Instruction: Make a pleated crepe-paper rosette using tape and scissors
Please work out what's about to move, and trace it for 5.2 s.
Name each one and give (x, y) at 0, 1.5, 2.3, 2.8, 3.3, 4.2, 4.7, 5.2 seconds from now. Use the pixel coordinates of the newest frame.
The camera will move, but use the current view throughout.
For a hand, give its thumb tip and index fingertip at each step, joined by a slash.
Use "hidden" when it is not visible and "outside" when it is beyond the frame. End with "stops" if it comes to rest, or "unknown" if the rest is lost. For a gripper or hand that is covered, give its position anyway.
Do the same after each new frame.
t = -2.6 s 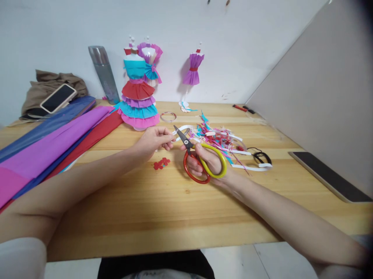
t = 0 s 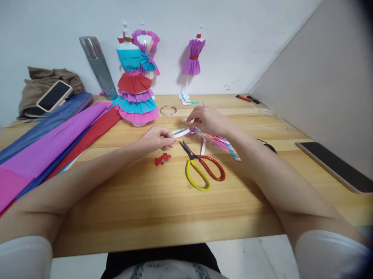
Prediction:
scissors with red and yellow handles: (198, 163) (198, 163) (204, 155) (208, 149) (201, 155) (198, 155) (202, 151) (209, 149)
thin roll of white tape: (181, 133) (177, 140) (170, 129) stops
left hand: (177, 143)/(173, 144) (173, 130)/(172, 134) (175, 127)/(167, 130) (181, 129)/(173, 133) (183, 135)/(177, 138) (182, 136)/(180, 138) (182, 135)/(176, 138) (178, 136)/(172, 138)
right hand: (194, 122)/(187, 126) (187, 139)/(186, 140) unknown

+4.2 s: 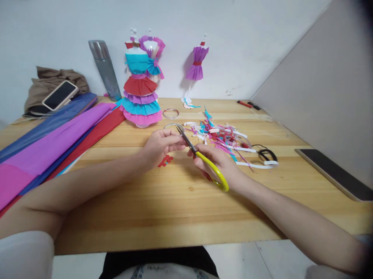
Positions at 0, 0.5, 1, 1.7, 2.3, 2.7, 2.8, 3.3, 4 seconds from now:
scissors with red and yellow handles: (201, 157) (205, 154) (213, 151) (210, 154) (209, 155) (207, 156) (207, 156) (204, 166) (201, 160)
left hand: (185, 138)/(184, 140) (186, 137)/(179, 140) (182, 139)/(176, 140) (183, 140)/(177, 141) (191, 149)/(181, 154) (190, 152)/(183, 155) (190, 152)/(184, 155) (192, 156)/(187, 155) (186, 139)/(184, 144)
right hand: (185, 160)/(195, 162) (195, 151)/(194, 156) (220, 133)/(200, 154) (216, 136)/(199, 157) (213, 137)/(197, 160) (209, 141)/(188, 160) (209, 141)/(188, 161) (208, 149)/(191, 175) (199, 162)/(201, 155)

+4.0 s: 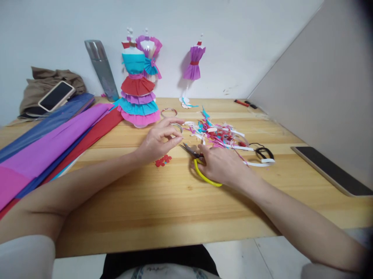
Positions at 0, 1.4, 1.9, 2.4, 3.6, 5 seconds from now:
purple and cream pleated paper rosette: (149, 145) (149, 145) (149, 145) hidden (200, 89) (195, 99)
left hand: (184, 139)/(183, 144) (180, 120)/(187, 109) (155, 141)/(155, 143) unknown
right hand: (197, 161)/(199, 154) (180, 105)/(188, 113) (199, 109)/(206, 115) (174, 133)/(182, 133) (191, 104)/(210, 51) (195, 100)/(202, 65)

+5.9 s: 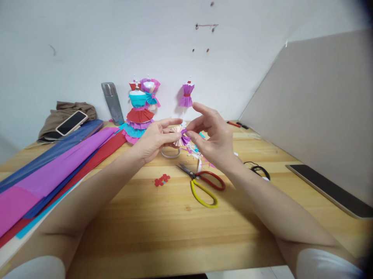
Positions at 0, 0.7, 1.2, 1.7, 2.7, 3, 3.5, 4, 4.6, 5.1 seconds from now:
purple and cream pleated paper rosette: (181, 137) (177, 136) (178, 133) (178, 132) (172, 127) (173, 127) (174, 127) (175, 128) (176, 130) (177, 133)
left hand: (186, 135)/(183, 121) (182, 133)/(179, 116) (183, 135)/(180, 119) (183, 134)/(180, 120) (177, 128)/(174, 114) (178, 128)/(174, 112) (178, 129)/(176, 114) (179, 129)/(176, 115) (179, 131)/(177, 115) (182, 135)/(178, 120)
right hand: (185, 132)/(190, 104) (183, 135)/(186, 108) (182, 137)/(185, 109) (187, 133)/(190, 107) (187, 136)/(185, 124) (185, 136)/(184, 133) (183, 139)/(177, 139) (182, 138)/(178, 136) (178, 140)/(177, 136) (177, 140)/(180, 141)

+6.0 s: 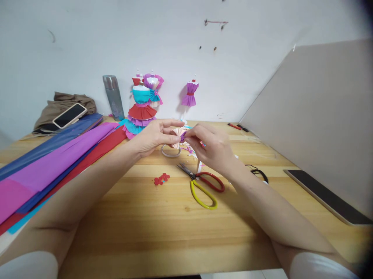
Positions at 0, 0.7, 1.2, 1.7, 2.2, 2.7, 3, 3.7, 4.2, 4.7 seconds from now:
left hand: (185, 142)/(187, 127) (184, 142)/(185, 124) (185, 142)/(184, 124) (184, 148)/(187, 127) (184, 148)/(186, 125) (184, 144)/(185, 121) (184, 143)/(185, 119) (184, 142)/(185, 119) (182, 139)/(183, 116) (185, 139)/(183, 116)
right hand: (184, 136)/(184, 143) (185, 139)/(184, 145) (186, 137)/(184, 144) (185, 138)/(185, 145) (184, 140)/(184, 144) (183, 139)/(178, 140) (182, 138)/(177, 138) (182, 138)/(179, 126) (185, 133)/(188, 116) (183, 135)/(191, 105)

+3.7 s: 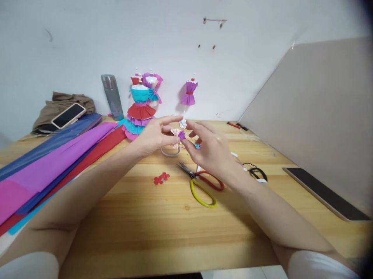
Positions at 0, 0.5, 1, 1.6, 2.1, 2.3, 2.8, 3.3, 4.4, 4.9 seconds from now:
purple and cream pleated paper rosette: (178, 137) (178, 132) (179, 134) (175, 130) (177, 135) (178, 135) (180, 138) (181, 139) (180, 142) (178, 145)
left hand: (184, 142)/(184, 118) (182, 138)/(182, 116) (184, 138)/(183, 115) (179, 134)/(178, 112) (181, 140)/(183, 115) (183, 140)/(183, 116) (183, 141)/(184, 119) (184, 142)/(184, 120) (183, 145)/(184, 123) (181, 151)/(188, 129)
right hand: (182, 138)/(178, 125) (185, 132)/(187, 115) (182, 134)/(190, 104) (186, 136)/(183, 122) (191, 131)/(188, 136) (190, 132)/(186, 137) (187, 131)/(184, 140) (189, 132)/(184, 140) (184, 137)/(185, 141) (183, 142)/(185, 146)

